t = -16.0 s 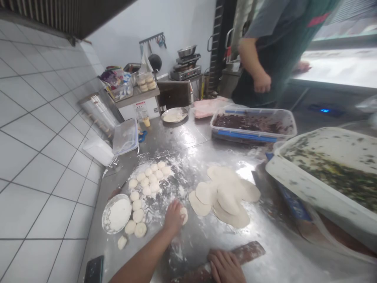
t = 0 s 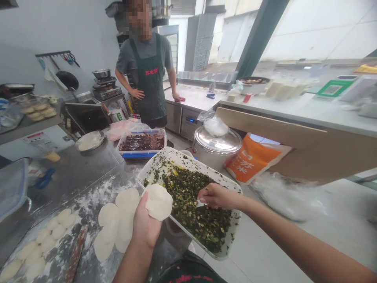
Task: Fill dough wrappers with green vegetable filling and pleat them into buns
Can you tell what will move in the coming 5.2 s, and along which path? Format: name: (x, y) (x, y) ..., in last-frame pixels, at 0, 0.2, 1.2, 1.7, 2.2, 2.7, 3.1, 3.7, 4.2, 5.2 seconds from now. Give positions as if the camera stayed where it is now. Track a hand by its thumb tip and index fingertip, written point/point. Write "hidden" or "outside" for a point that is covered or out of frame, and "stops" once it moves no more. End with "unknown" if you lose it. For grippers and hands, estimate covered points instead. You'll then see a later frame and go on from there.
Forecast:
small dough piece / round wrapper: (158, 202) (164, 201) (162, 196) (163, 195) (181, 194) (178, 193) (181, 197) (187, 202) (186, 203) (183, 202)
flat metal filling spatula: (203, 204) (208, 196) (205, 197) (204, 197) (197, 194) (199, 198) (203, 205) (214, 202) (205, 213) (215, 205)
left hand: (150, 192)/(156, 187) (158, 190)/(163, 186) (154, 187)/(159, 181) (154, 186)/(159, 180) (170, 184)/(178, 180) (167, 184)/(173, 179) (170, 188)/(174, 183) (176, 188)/(184, 186) stops
right hand: (201, 199)/(205, 206) (206, 194)/(207, 201) (197, 194)/(194, 197) (206, 197)/(207, 199) (216, 206)/(196, 193) (227, 217)/(203, 202) (217, 217)/(204, 206) (234, 216)/(216, 203) (224, 219)/(210, 215) (230, 211)/(223, 213)

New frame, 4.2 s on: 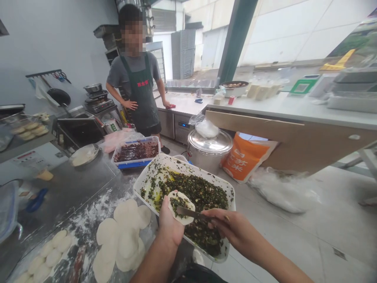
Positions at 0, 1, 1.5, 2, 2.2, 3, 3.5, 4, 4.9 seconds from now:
small dough piece / round wrapper: (181, 208) (177, 207) (187, 216) (175, 210) (173, 209) (169, 205) (178, 205) (178, 207) (194, 226)
flat metal filling spatula: (196, 215) (206, 206) hidden hidden hidden (201, 194) (195, 199) (190, 209) (242, 204)
left hand: (169, 195)/(176, 190) (168, 195)/(176, 191) (178, 200)/(186, 197) (165, 197)/(172, 193) (164, 197)/(171, 192) (161, 195)/(164, 190) (169, 193)/(176, 190) (169, 194)/(176, 191) (194, 215)/(195, 206)
right hand: (215, 219)/(203, 217) (220, 210)/(215, 213) (211, 203)/(218, 206) (224, 197)/(223, 202) (210, 198)/(209, 201) (207, 192)/(208, 198) (209, 204)/(193, 197) (218, 213)/(197, 206) (193, 208)/(192, 204)

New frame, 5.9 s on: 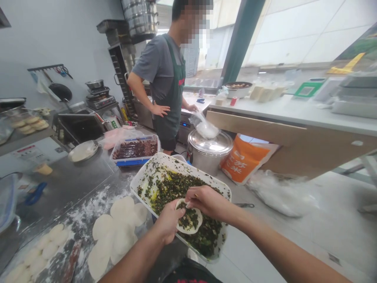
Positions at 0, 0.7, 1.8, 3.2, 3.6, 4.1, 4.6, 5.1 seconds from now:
small dough piece / round wrapper: (188, 218) (185, 207) (183, 200) (185, 201) (183, 201) (184, 203) stops
left hand: (188, 209)/(191, 201) (187, 207)/(186, 193) (188, 205)/(185, 188) (188, 203)/(190, 191) (184, 197)/(186, 189) (184, 196)/(185, 188) (183, 201)/(186, 189) (186, 200)/(189, 189)
right hand: (190, 203)/(188, 203) (191, 199)/(189, 202) (189, 194)/(188, 195) (190, 195)/(188, 198) (189, 193)/(189, 197) (189, 194)/(185, 191) (189, 195)/(185, 194) (189, 198)/(185, 193)

